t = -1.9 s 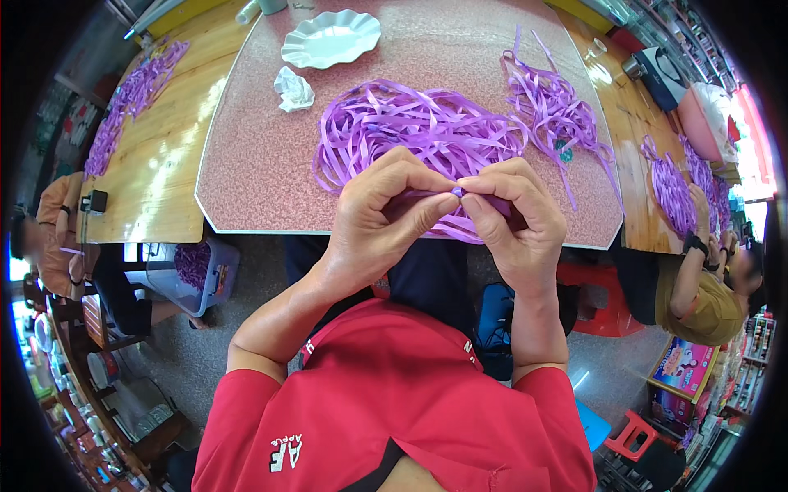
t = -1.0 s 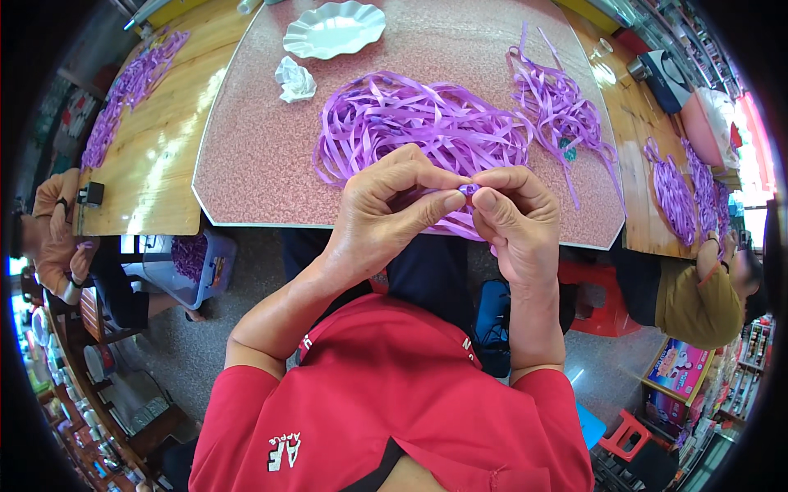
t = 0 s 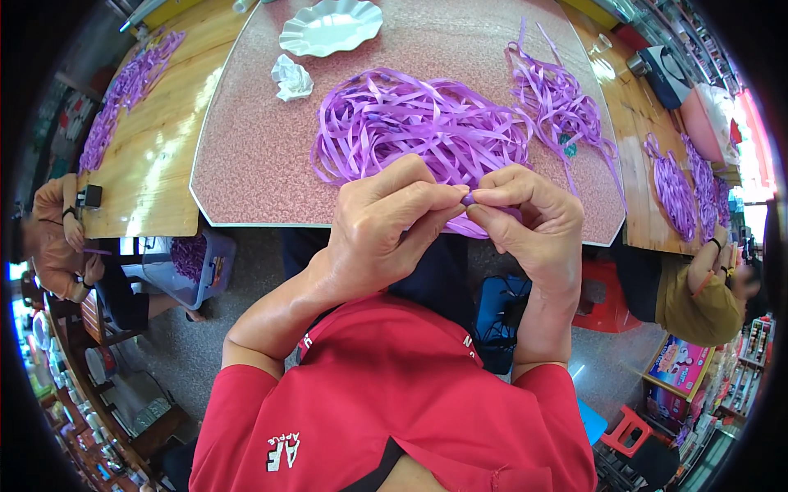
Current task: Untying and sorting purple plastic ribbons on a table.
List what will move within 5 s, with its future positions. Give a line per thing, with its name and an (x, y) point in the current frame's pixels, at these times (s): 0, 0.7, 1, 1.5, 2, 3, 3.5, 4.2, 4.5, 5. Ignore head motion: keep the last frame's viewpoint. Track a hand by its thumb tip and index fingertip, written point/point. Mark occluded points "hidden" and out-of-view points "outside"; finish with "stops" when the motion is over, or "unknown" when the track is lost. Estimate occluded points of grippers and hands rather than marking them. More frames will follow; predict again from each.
purple ribbon strand: (468, 198) (458, 190) (469, 198) (467, 221) (479, 153) hidden hidden hidden hidden hidden
purple ribbon strand: hidden hidden hidden hidden hidden (550, 117) (663, 81) (490, 163) (454, 147) (472, 136)
left hand: (450, 205)/(460, 192) (446, 198)/(448, 186) (451, 206)/(452, 194) (462, 236)/(452, 225) (434, 152)/(435, 140) unknown
right hand: (478, 212)/(483, 196) (469, 200)/(468, 181) (473, 209)/(472, 185) (474, 227)/(473, 214) (525, 183)/(523, 140) (552, 119)/(552, 111) (668, 77)/(656, 71) (499, 166)/(495, 160) (467, 160)/(468, 147) (481, 139)/(483, 138)

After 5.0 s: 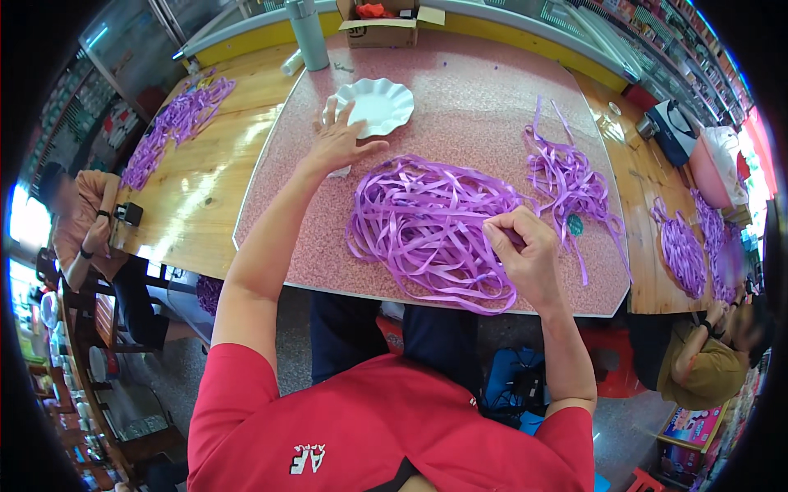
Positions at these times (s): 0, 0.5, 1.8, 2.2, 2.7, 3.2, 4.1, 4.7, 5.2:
purple ribbon strand: (484, 224) (458, 227) (458, 267) (447, 250) (449, 255) (447, 250) (451, 246) (446, 249) (452, 243)
left hand: (386, 146)/(358, 115) (443, 217)/(442, 230) (434, 273)/(433, 270) (436, 263)/(431, 258) (440, 265)/(431, 255) (427, 235)/(441, 240) (446, 250)/(441, 242) (442, 254)/(438, 247) (440, 244)/(441, 243)
right hand: (491, 226)/(493, 226) (470, 236)/(472, 230) (483, 258)/(478, 244) (457, 261)/(454, 258) (459, 251)/(452, 251) (461, 257)/(456, 250) (457, 254)/(460, 251) (456, 256)/(457, 247) (463, 248)/(457, 240)

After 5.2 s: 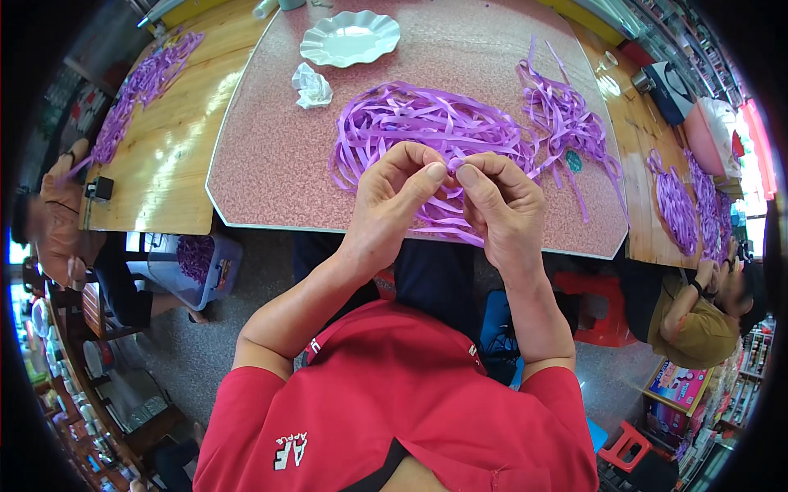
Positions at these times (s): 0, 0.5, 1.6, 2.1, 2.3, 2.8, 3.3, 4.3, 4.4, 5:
purple ribbon strand: (453, 166) (461, 162) (454, 165) (454, 171) (444, 182) (445, 172) (450, 171) (449, 172) (449, 173) (452, 165)
left hand: (441, 167)/(440, 166) (443, 172)/(449, 171) (441, 188)/(435, 174) (440, 184)/(437, 179) (428, 156)/(437, 165) (436, 185)/(439, 170) (444, 181)/(440, 175) (443, 182)/(436, 171) (443, 182)/(435, 170) (437, 177)/(435, 165)
right hand: (467, 171)/(459, 163) (475, 168)/(465, 161) (468, 168)/(460, 172) (459, 176)/(453, 173) (452, 183)/(453, 173) (457, 183)/(457, 170) (465, 175)/(467, 170) (462, 175)/(454, 176) (461, 175)/(453, 175) (465, 162)/(457, 169)

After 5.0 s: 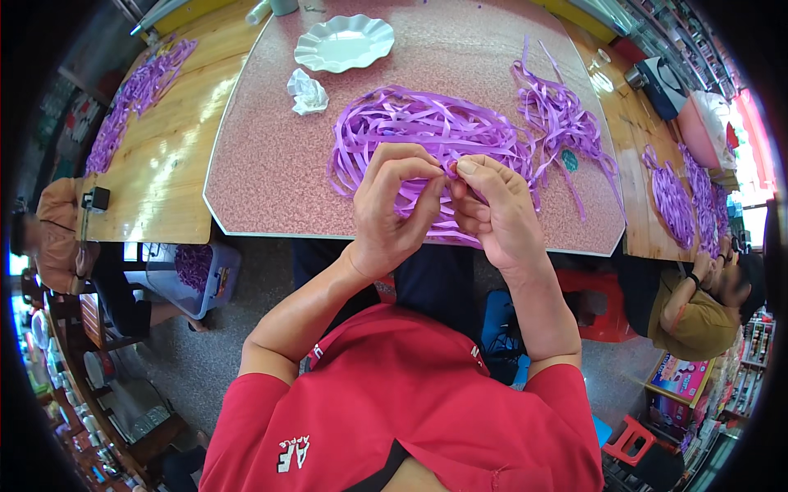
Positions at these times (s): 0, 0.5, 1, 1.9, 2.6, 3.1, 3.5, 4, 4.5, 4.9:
purple ribbon strand: (452, 169) (449, 169) (451, 169) (457, 166) (458, 170) (457, 173) (455, 172) (457, 176) (457, 183) (454, 188)
left hand: (437, 181)/(434, 170) (441, 179)/(431, 170) (444, 178)/(434, 164) (446, 175)/(438, 160) (449, 184)/(440, 169) (445, 181)/(443, 171) (443, 184)/(442, 167) (444, 180)/(439, 174) (449, 182)/(444, 180) (450, 182)/(447, 186)
right hand: (464, 165)/(456, 173) (461, 170)/(452, 167) (469, 165)/(458, 168) (475, 162)/(456, 162) (474, 172)/(462, 167) (469, 175)/(462, 171) (468, 173)/(459, 170) (470, 186)/(466, 175) (469, 194)/(467, 183) (468, 194)/(468, 185)

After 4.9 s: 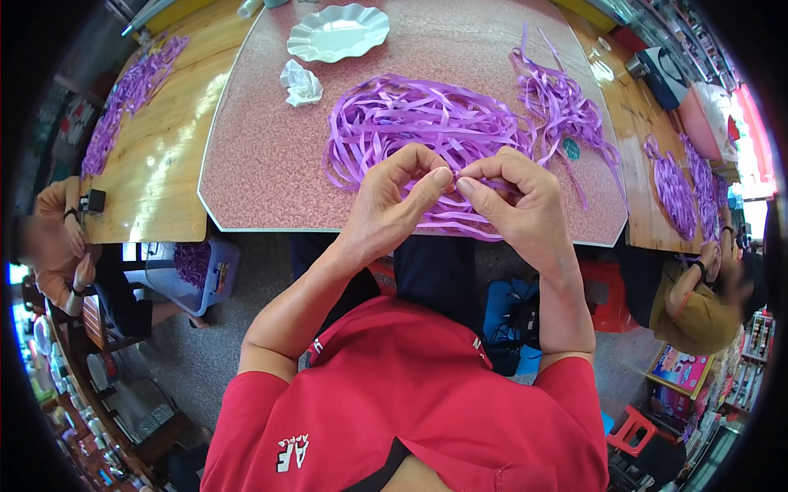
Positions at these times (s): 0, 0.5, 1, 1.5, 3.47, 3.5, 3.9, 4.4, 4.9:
purple ribbon strand: (454, 180) (462, 177) (461, 181) (457, 206) hidden hidden hidden hidden hidden
purple ribbon strand: hidden hidden hidden hidden (474, 176) (463, 177) (408, 179) (433, 133) (457, 133)
left hand: (450, 173)/(447, 177) (453, 173)/(454, 177) (449, 176)/(454, 178) (449, 218)/(442, 205) (380, 171)/(378, 172) (391, 175)/(389, 176) (397, 179)/(394, 178) (362, 85)/(357, 85) (363, 78)/(355, 73)
right hand: (468, 186)/(468, 176) (470, 190)/(467, 172) (476, 189)/(475, 175) (464, 209)/(468, 204) (562, 148)/(574, 126) (533, 154)/(543, 124) (433, 189)/(425, 168) (439, 142)/(439, 131) (462, 142)/(461, 130)

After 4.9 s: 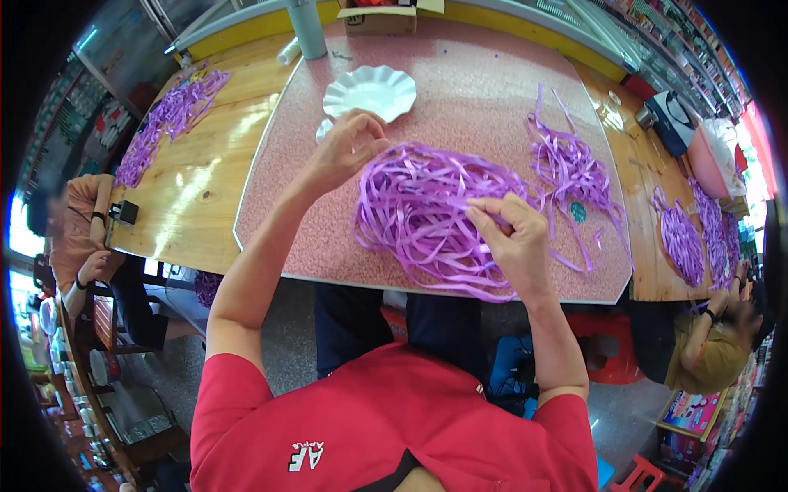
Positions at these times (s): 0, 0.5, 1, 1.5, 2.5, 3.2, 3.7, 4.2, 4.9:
purple ribbon strand: (468, 204) (442, 223) (447, 236) (441, 226) stops
left hand: (388, 147)/(382, 141) (437, 209)/(433, 241) (432, 247)/(429, 240) (432, 238)/(423, 233) (428, 224)/(436, 225) (436, 234)/(429, 228) stops
right hand: (472, 213)/(472, 202) (453, 234)/(452, 222) (470, 237)/(460, 224) (452, 236)/(449, 235) (456, 239)/(449, 227) (451, 232)/(449, 229) (454, 227)/(446, 225) (453, 226)/(447, 219) (454, 221)/(444, 216)

